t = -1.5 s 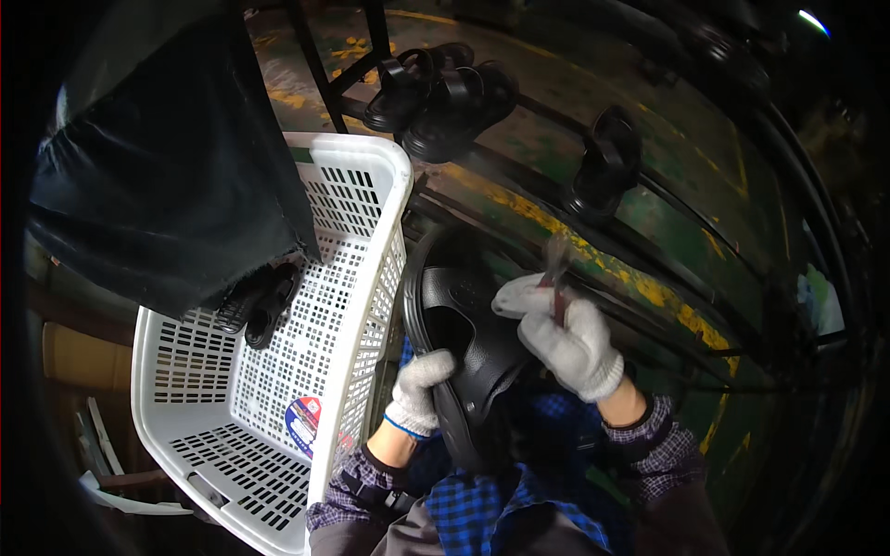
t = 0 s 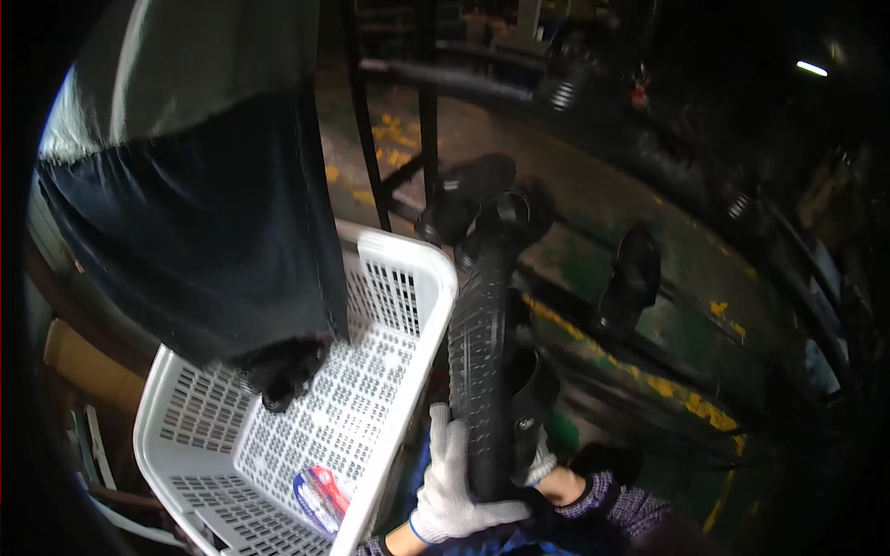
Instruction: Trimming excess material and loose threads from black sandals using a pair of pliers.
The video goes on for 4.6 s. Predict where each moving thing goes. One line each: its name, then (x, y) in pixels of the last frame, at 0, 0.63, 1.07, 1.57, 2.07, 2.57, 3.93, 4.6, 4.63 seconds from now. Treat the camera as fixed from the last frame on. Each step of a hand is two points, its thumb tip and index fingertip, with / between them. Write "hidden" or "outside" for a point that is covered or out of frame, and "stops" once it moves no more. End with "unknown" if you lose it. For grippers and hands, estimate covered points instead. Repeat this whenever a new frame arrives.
red-handled pliers: hidden (569, 368) (514, 367) (496, 375) (516, 358) (624, 352) (583, 390) (612, 420) (601, 412)
black sandal with heel strap: (494, 375) (486, 45) hidden hidden hidden hidden hidden hidden hidden
black sandal with heel strap: hidden hidden (298, 358) (303, 378) (375, 349) (535, 448) (546, 463) (529, 413) (533, 414)
left hand: (519, 494)/(464, 422) (431, 65)/(438, 71) (302, 379)/(280, 364) (315, 391)/(296, 367) (362, 411)/(370, 390) (491, 466)/(498, 423) (551, 489)/(539, 405) (518, 447)/(516, 409) (524, 452)/(513, 405)
right hand: (485, 435)/(476, 417) (529, 398)/(523, 372) (484, 395)/(483, 381) (479, 409)/(477, 405) (489, 388)/(488, 369) (592, 393)/(587, 368) (562, 424)/(575, 423) (578, 464)/(571, 444) (586, 450)/(581, 428)

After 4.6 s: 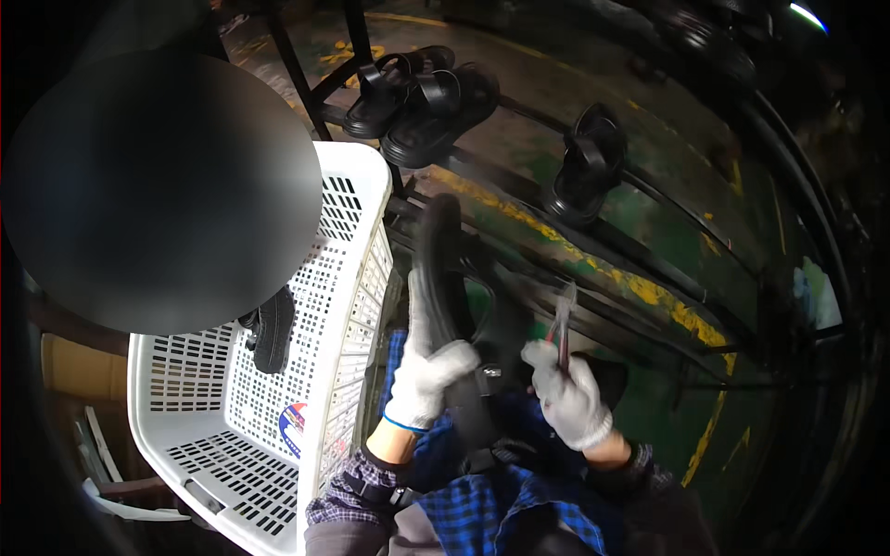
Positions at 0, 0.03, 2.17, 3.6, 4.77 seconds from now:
red-handled pliers: (563, 327) (551, 317) (579, 335) (485, 456) (465, 308)
black sandal with heel strap: (459, 320) (463, 320) hidden outside outside
black sandal with heel strap: (274, 331) (274, 331) (274, 331) (428, 294) (374, 249)
left hand: (444, 361)/(447, 316) (451, 366)/(445, 311) (328, 306)/(309, 291) (418, 358)/(453, 315) (380, 371)/(321, 308)
right hand: (528, 381)/(516, 355) (538, 363)/(527, 337) (543, 364)/(529, 363) (482, 457)/(476, 447) (417, 368)/(418, 328)

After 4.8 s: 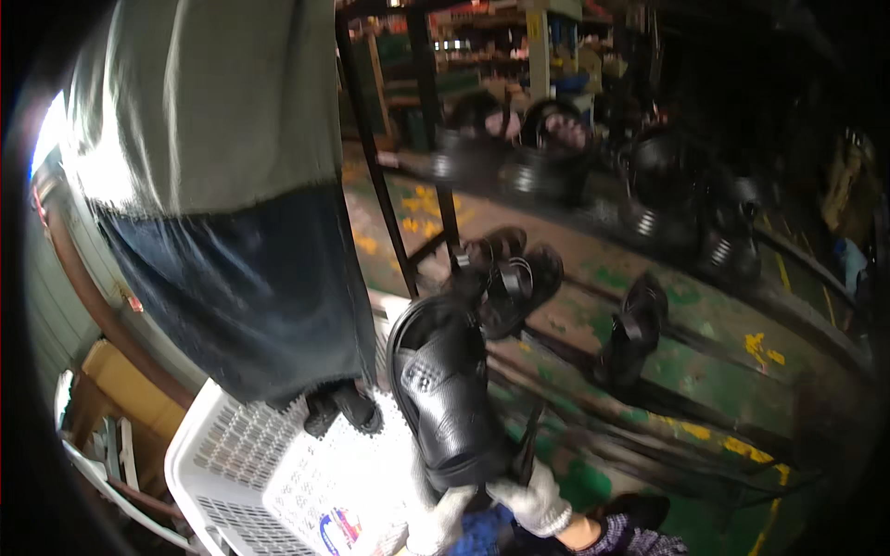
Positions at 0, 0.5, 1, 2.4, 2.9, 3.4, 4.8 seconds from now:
red-handled pliers: (530, 442) (581, 438) (591, 445) (547, 371) (608, 412) (630, 495) (511, 471)
black sandal with heel strap: (448, 392) outside hidden hidden hidden hidden hidden
black sandal with heel strap: (359, 407) (359, 407) (359, 407) (489, 434) (541, 482) (509, 474) (506, 490)
left hand: (466, 476)/(424, 431) outside (368, 228)/(368, 223) (471, 511)/(467, 475) (485, 500)/(530, 490) (479, 480)/(507, 464) (500, 472)/(502, 474)
right hand: (488, 481)/(492, 454) (551, 460)/(556, 435) (568, 466)/(565, 453) (535, 403)/(533, 394) (571, 442)/(575, 428) (577, 539)/(569, 508) (533, 479)/(538, 467)

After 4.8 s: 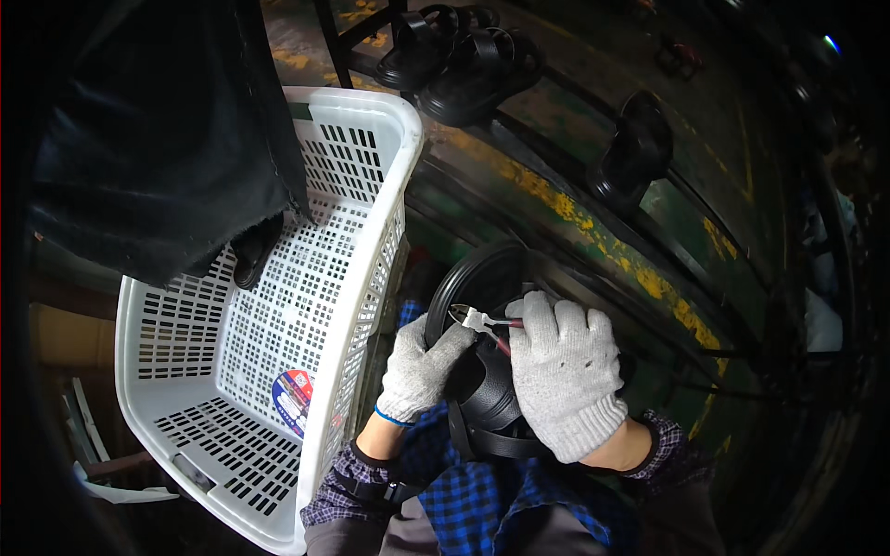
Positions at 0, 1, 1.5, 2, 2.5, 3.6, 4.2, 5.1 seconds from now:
red-handled pliers: (489, 327) (561, 342) (594, 323) (630, 301) (666, 276) (492, 271) (465, 267) hidden
black sandal with heel strap: (484, 354) (474, 339) (511, 294) (497, 293) (582, 91) hidden (593, 115) (593, 115)
black slide sandal: (252, 257) (252, 257) (252, 257) (252, 257) (252, 257) (274, 270) (292, 299) (504, 317)
left hand: (472, 326)/(472, 326) (438, 304)/(443, 310) (545, 438)/(556, 414) (536, 426)/(505, 372) (550, 167)/(517, 104) (263, 313)/(258, 307) (380, 403)/(410, 390) (501, 396)/(470, 309)
right hand: (521, 340)/(526, 321) (534, 379)/(532, 349) (504, 412)/(513, 381) (484, 372)/(498, 344) (623, 282)/(633, 249) (456, 298)/(472, 268) (443, 321)/(437, 288) (519, 378)/(519, 347)

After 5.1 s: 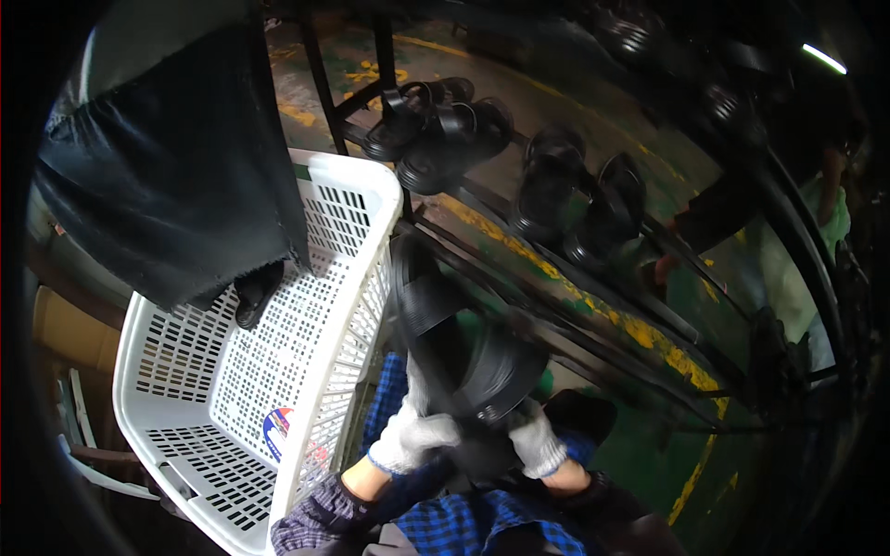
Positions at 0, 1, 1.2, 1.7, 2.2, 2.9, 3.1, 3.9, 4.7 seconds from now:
red-handled pliers: hidden (717, 334) hidden hidden hidden hidden hidden (531, 409) (534, 380)
black slide sandal: (459, 354) (712, 298) (711, 299) hidden hidden (720, 288) stops
black slide sandal: (254, 295) (254, 295) (254, 295) (254, 295) (311, 325) (450, 246) (540, 289) (450, 375) (418, 359)
left hand: (463, 428)/(440, 353) (601, 407)/(624, 325) (374, 242)/(363, 195) (287, 332)/(261, 314) (298, 334)/(306, 339) (485, 430)/(514, 412) (509, 491)/(521, 471) (446, 393)/(450, 370) (430, 406)/(442, 391)
right hand: (490, 420)/(489, 392) (696, 340)/(698, 334) (711, 314)/(715, 318) (691, 400)/(702, 386) (569, 355)/(571, 344) (477, 331)/(493, 295) (547, 346)/(499, 357) (512, 443)/(507, 396) (503, 419)/(504, 370)

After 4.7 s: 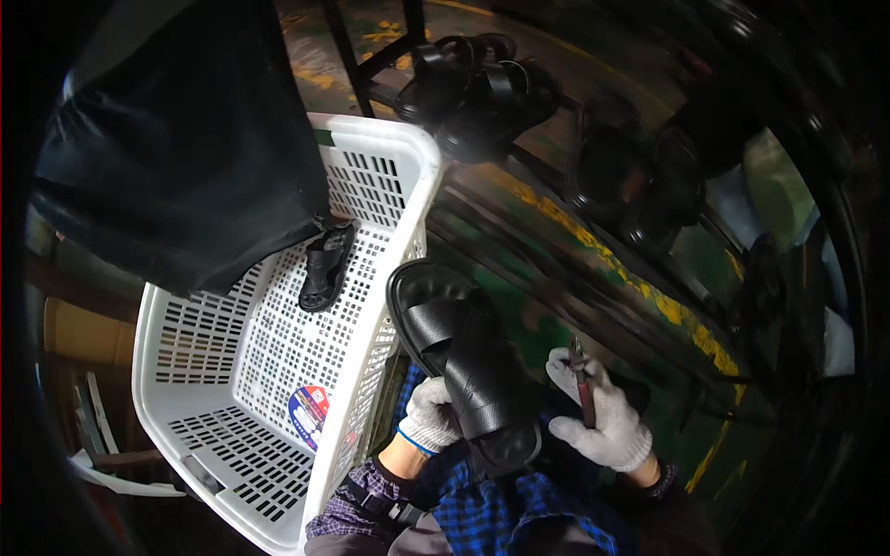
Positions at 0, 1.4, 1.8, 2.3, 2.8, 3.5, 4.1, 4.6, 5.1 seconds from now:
red-handled pliers: (583, 382) hidden hidden hidden hidden (549, 381) (605, 350) (616, 292) (622, 253)
black slide sandal: (463, 364) (520, 297) (536, 358) (561, 379) (545, 388) (506, 357) (572, 310) (595, 259) (586, 246)
black slide sandal: (327, 267) (268, 335) (416, 345) (464, 361) (489, 353) (442, 343) (532, 282) (550, 247) (546, 247)
left hand: (467, 399)/(481, 383) (235, 379)/(228, 359) (470, 412)/(472, 380) (495, 412)/(502, 386) (450, 404)/(463, 361) (448, 397)/(446, 369) (564, 301)/(553, 301) (575, 260)/(573, 258) (588, 260)/(592, 248)
right hand: (547, 422)/(551, 368) (508, 339)/(504, 308) (535, 392)/(528, 360) (565, 400)/(563, 378) (535, 393)/(543, 364) (517, 395)/(530, 370) (584, 352)/(595, 341) (636, 266)/(636, 261) (613, 253)/(608, 249)

